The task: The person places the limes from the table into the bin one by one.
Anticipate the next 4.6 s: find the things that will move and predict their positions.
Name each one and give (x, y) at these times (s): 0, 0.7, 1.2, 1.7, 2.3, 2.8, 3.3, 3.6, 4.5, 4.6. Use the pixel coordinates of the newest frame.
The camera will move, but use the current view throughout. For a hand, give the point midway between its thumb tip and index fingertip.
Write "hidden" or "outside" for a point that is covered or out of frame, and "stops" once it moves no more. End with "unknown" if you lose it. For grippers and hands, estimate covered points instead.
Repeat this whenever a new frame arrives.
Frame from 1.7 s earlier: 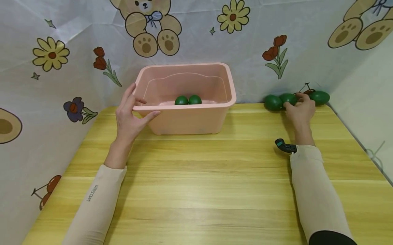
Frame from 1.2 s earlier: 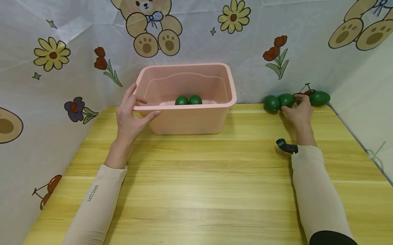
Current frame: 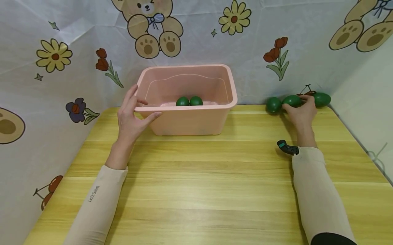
green lime: (293, 101) (296, 88) (272, 76) (238, 81) hidden hidden hidden hidden hidden hidden
right hand: (298, 99) (301, 85) (278, 74) (241, 81) (229, 87) (251, 79) (277, 80) (284, 85) (286, 99) (284, 101)

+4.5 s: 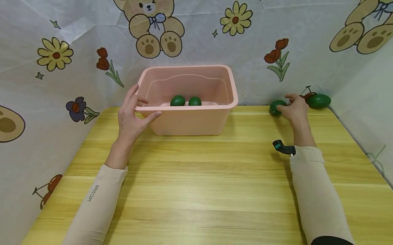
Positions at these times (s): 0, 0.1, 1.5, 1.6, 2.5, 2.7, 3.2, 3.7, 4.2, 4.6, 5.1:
green lime: (278, 108) (280, 107) (277, 105) (279, 102) (260, 81) (249, 81) (229, 88) (214, 103) hidden hidden hidden
right hand: (286, 100) (285, 102) (280, 103) (281, 99) (261, 77) (250, 79) (230, 88) (225, 93) (253, 82) (277, 82) (311, 87)

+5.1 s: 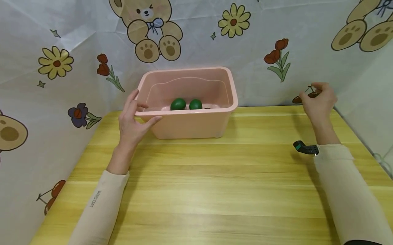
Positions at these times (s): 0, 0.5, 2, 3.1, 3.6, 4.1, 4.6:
green lime: (322, 101) (324, 100) (310, 101) (280, 88) (257, 81) (220, 96) hidden
right hand: (312, 87) (330, 93) (316, 98) (286, 86) (262, 79) (226, 94) (234, 90)

